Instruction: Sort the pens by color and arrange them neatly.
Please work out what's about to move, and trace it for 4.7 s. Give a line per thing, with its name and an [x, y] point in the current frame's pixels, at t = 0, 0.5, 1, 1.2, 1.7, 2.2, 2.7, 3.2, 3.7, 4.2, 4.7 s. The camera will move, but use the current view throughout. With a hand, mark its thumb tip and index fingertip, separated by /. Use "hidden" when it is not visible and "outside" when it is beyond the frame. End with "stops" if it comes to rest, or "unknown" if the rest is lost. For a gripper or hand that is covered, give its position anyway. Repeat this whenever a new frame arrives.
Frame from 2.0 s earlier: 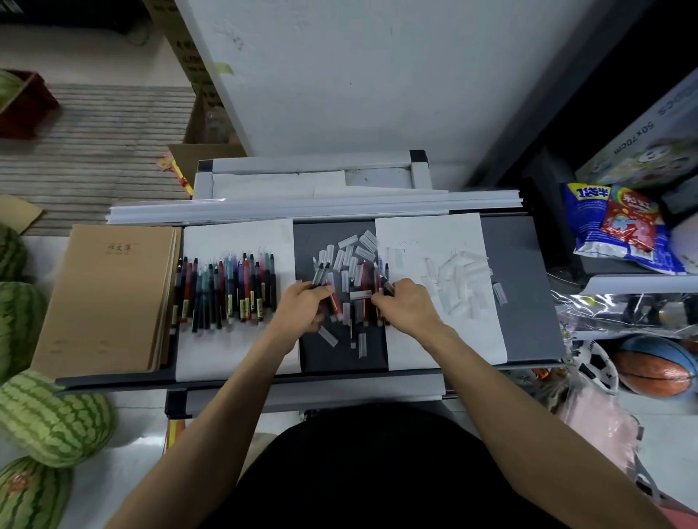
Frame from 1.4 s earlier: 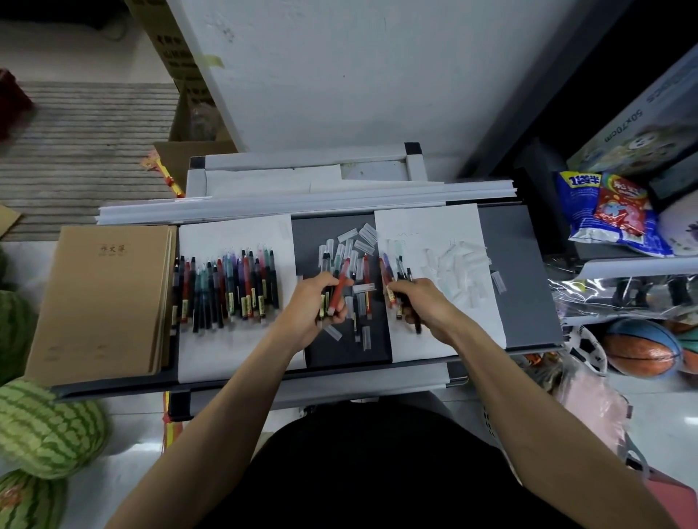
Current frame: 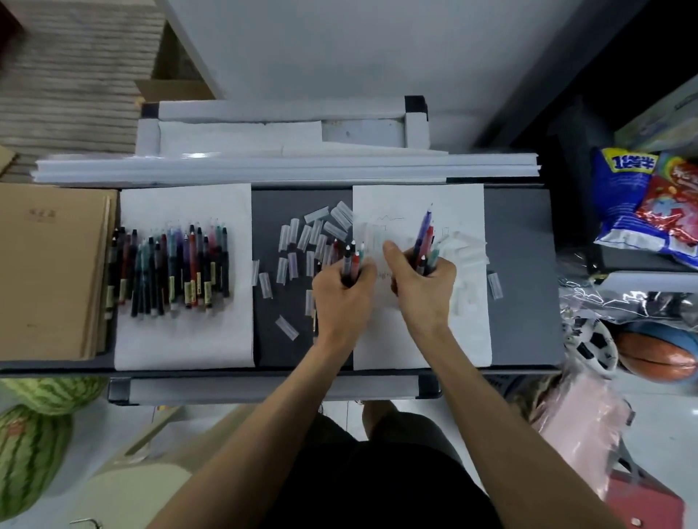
bunch of colored pens: [350, 268] [365, 279] [365, 281] [360, 269] [260, 241] [185, 282] hidden hidden hidden hidden hidden
bunch of colored pens: [425, 251] [424, 273] [414, 274] [411, 263] [324, 250] [243, 273] hidden hidden hidden hidden hidden
left hand: [368, 263]/[356, 295] [370, 251]/[367, 283] [370, 246]/[371, 276] [365, 236]/[366, 271] [286, 236]/[282, 264] [191, 261]/[194, 265] [132, 264]/[132, 261] [138, 271]/[129, 253] [123, 275]/[110, 263] [155, 280]/[159, 254] [264, 309]/[268, 290]
right hand: [389, 245]/[405, 278] [403, 248]/[405, 274] [391, 247]/[395, 271] [390, 238]/[393, 263] [290, 245]/[296, 265] [209, 259]/[236, 261] [164, 263]/[181, 257] [149, 267]/[161, 265] [167, 275]/[178, 268] [206, 279]/[217, 265] [332, 298]/[338, 284]

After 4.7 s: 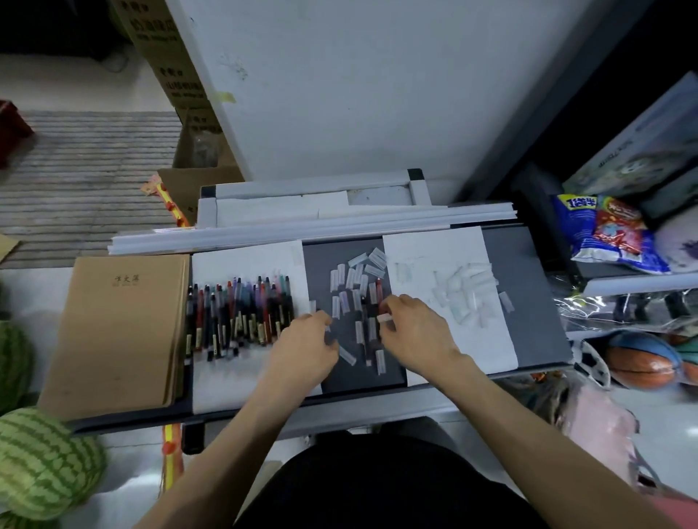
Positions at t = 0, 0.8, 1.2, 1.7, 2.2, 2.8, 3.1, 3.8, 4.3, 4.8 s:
red pen: [380, 297] [380, 297] [380, 297] [380, 297] [380, 297] [380, 297] [380, 297] [384, 298] [389, 304] [294, 305]
black pen: [365, 333] [365, 333] [365, 333] [365, 333] [365, 333] [365, 333] [365, 333] [375, 330] [363, 322] [268, 320]
clear pen cap: [346, 354] [350, 349] [352, 342] [353, 335] [342, 334] hidden hidden hidden hidden hidden
left hand: [331, 337]/[329, 323] [347, 349]/[349, 331] [355, 347]/[364, 325] [352, 340]/[348, 331] [340, 336]/[335, 347] [437, 295]/[434, 301] [442, 298]/[440, 290] [372, 333]/[360, 340] [356, 342]/[354, 346] [261, 315]/[256, 333]
right hand: [388, 320]/[387, 311] [401, 313]/[401, 312] [437, 330]/[425, 323] [378, 356]/[390, 356] [383, 353]/[392, 365] [466, 292]/[477, 299] [469, 294]/[474, 291] [391, 306]/[396, 305] [392, 306]/[400, 310] [298, 303]/[303, 313]

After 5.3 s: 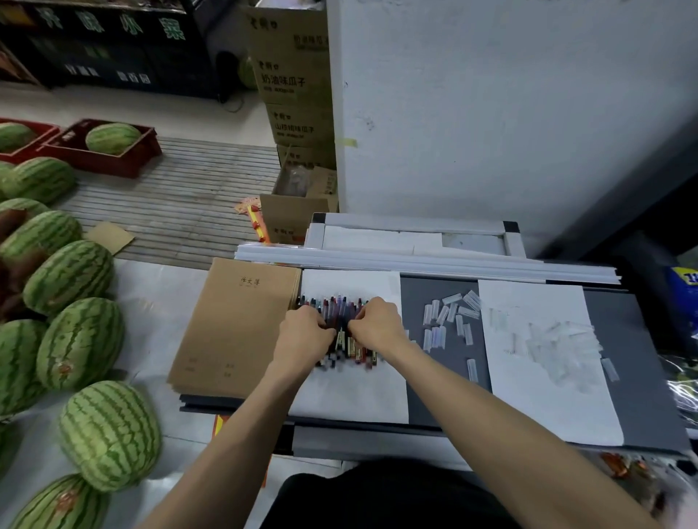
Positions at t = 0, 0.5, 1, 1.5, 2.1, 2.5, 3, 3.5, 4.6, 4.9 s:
handful of clear pen caps: hidden [451, 319] [451, 319] [458, 331] [455, 332] [459, 333] [496, 332] [568, 341] hidden hidden
handful of clear pen caps: hidden hidden [469, 329] [466, 325] [467, 330] [464, 329] [520, 332] [566, 343] hidden hidden
handful of clear pen caps: hidden hidden [469, 303] [469, 303] [469, 303] [469, 303] [469, 303] [469, 303] [457, 308] [458, 312]
left hand: [329, 333]/[316, 343] [355, 346]/[358, 337] [425, 364]/[420, 335] [434, 351]/[433, 322] [434, 342]/[435, 335] [432, 340]/[432, 346] [472, 346]/[472, 336] [543, 355]/[543, 329] [443, 325]/[440, 311] [440, 321]/[442, 314]
right hand: [365, 332]/[360, 335] [408, 332]/[410, 336] [471, 364]/[474, 342] [465, 350]/[464, 317] [472, 340]/[462, 330] [471, 339]/[459, 330] [514, 336]/[509, 329] [571, 349]/[557, 335] [475, 318]/[466, 297] [473, 315]/[469, 302]

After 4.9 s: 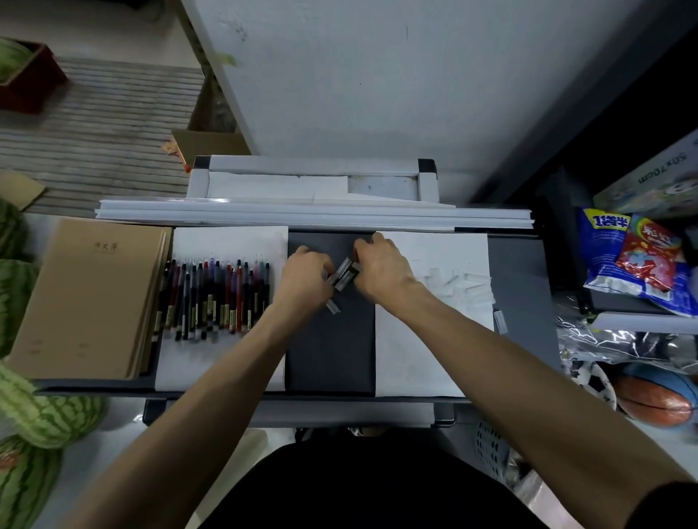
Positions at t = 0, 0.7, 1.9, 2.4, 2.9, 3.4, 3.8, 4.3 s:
handful of clear pen caps: [352, 269] [418, 270] hidden hidden hidden hidden hidden hidden
handful of clear pen caps: [333, 279] [384, 283] hidden hidden hidden hidden hidden hidden
left hand: [327, 282]/[332, 272] [385, 293]/[390, 274] [370, 297]/[369, 301] [344, 296]/[346, 294] [323, 281]/[324, 260] [360, 281]/[366, 264] [405, 308]/[401, 264] [406, 319]/[413, 273]
right hand: [364, 272]/[362, 258] [420, 278]/[420, 260] [440, 289]/[433, 282] [392, 275]/[385, 255] [354, 283]/[350, 272] [434, 277]/[433, 262] [455, 303]/[481, 271] [447, 314]/[470, 287]

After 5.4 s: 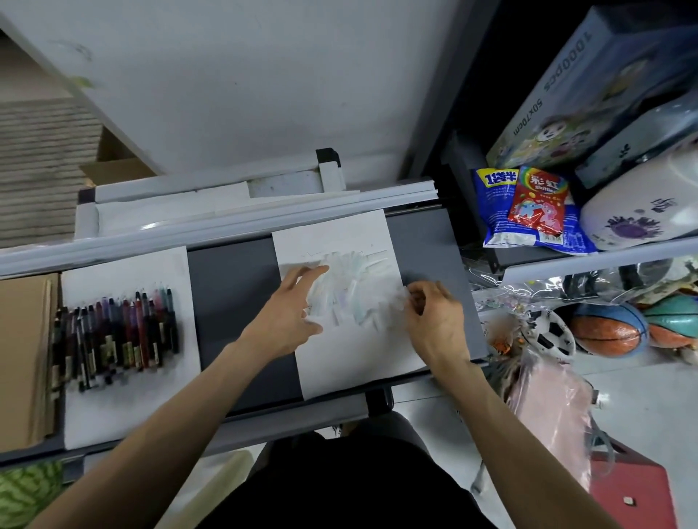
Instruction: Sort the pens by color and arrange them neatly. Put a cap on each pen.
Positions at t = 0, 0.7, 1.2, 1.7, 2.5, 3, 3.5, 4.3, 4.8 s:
pile of clear pen caps: [356, 288] [342, 282] [347, 290] [343, 289] [324, 298] stops
black gel pen: hidden hidden hidden hidden hidden hidden hidden [98, 341] [132, 341]
left hand: [319, 329]/[330, 269] [341, 290]/[331, 259] [323, 290]/[316, 263] [325, 292]/[319, 263] [156, 342]/[161, 315] [136, 348]/[134, 349] [133, 337]/[136, 335] [143, 328]/[137, 341] [177, 331]/[181, 338]
right hand: [410, 298]/[411, 292] [366, 274]/[360, 260] [375, 268]/[367, 252] [374, 271]/[372, 249] [216, 319]/[229, 293] [249, 326]/[260, 305] [324, 307]/[321, 280] [334, 324]/[324, 309] [307, 296]/[307, 289]

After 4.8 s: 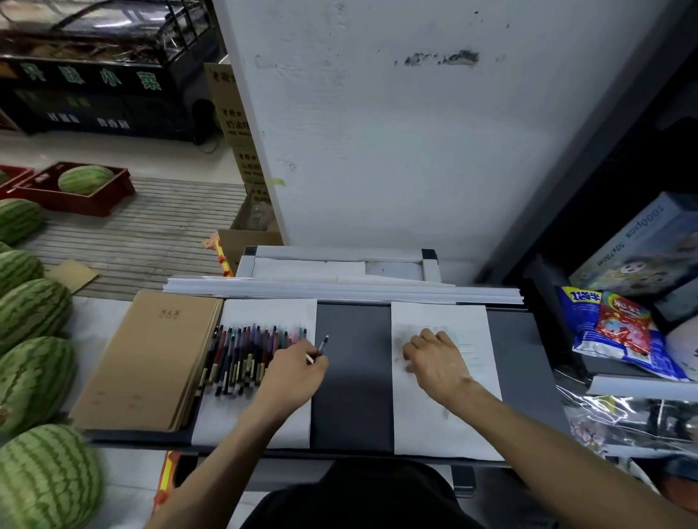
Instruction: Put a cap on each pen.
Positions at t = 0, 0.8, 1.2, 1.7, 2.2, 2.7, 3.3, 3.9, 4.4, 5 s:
black gel pen: [320, 349] [361, 344] [356, 351] [355, 352] [337, 331] [333, 326] stops
clear pen cap: hidden [381, 324] [374, 341] [366, 340] [338, 309] stops
dark gel pen: hidden hidden hidden hidden hidden hidden [303, 341] [343, 345] [342, 362] [349, 364]
clear pen cap: hidden hidden hidden hidden hidden hidden [391, 343] [385, 334] [369, 357] [366, 362]
left hand: [319, 358]/[320, 365] [356, 347]/[372, 360] [360, 351]/[372, 373] [343, 373]/[334, 382] [331, 338]/[325, 339] [301, 344]/[298, 346] [298, 359]/[298, 358] [334, 344]/[341, 362] [344, 357]/[349, 371] [348, 359]/[352, 369]
right hand: [412, 359]/[410, 354] [385, 326]/[378, 324] [377, 342]/[371, 350] [365, 341]/[361, 347] [418, 354]/[412, 335] [419, 355]/[412, 340] [393, 340]/[394, 342] [392, 333]/[378, 330] [366, 357]/[359, 360] [368, 359]/[371, 373]

